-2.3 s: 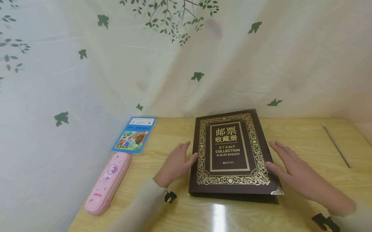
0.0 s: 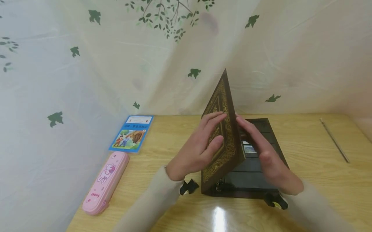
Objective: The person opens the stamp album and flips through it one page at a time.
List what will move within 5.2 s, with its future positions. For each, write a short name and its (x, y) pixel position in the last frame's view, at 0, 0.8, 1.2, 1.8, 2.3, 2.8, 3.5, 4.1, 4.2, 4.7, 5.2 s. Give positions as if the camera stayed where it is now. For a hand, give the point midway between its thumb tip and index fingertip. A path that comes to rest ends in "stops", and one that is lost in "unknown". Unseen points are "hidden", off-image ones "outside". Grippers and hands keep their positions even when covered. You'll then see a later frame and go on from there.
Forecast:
brown stamp album binder: (239, 150) (234, 152) (217, 150) (212, 152) (222, 152) stops
left hand: (226, 125) (193, 125) (154, 131) (136, 134) (156, 149) (166, 160) (169, 164) stops
right hand: (251, 133) (227, 147) (243, 172) (269, 178) (279, 175) (278, 173) (283, 163) (285, 158) (285, 158) (287, 155) (287, 155)

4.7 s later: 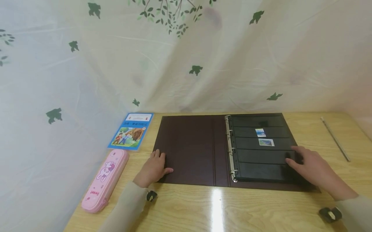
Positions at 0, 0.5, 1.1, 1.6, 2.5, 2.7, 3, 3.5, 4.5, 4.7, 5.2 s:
right hand: (288, 154) (289, 153) (289, 149) (290, 148) (286, 145) (279, 146) (271, 146) (268, 140) (251, 126) (244, 130) (229, 147)

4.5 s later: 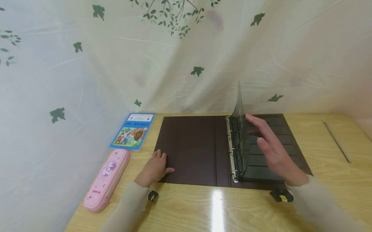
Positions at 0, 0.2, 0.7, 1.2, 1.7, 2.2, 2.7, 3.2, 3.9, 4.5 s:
left hand: (170, 164) (170, 164) (170, 164) (170, 164) (186, 153) (195, 160) unknown
right hand: (252, 126) (245, 130) (230, 147) (224, 162) (222, 165) (227, 154) (236, 152) (232, 151) (227, 155) (241, 149)

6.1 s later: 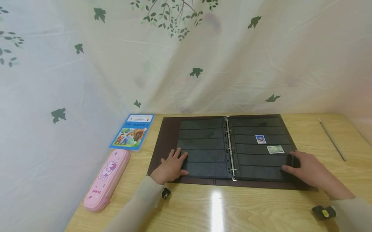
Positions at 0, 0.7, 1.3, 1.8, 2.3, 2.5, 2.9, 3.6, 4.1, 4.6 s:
right hand: (286, 160) (285, 158) (284, 154) (284, 155) (284, 155) (288, 152) (283, 147) (271, 141) (266, 129) (250, 128)

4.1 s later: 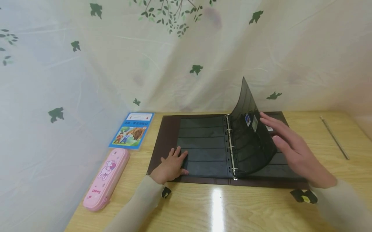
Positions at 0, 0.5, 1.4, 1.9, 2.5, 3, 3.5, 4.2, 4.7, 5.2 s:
right hand: (268, 128) (251, 127) (229, 150) (226, 158) (225, 160) (234, 155) (236, 157) (234, 156) (233, 155) (230, 155)

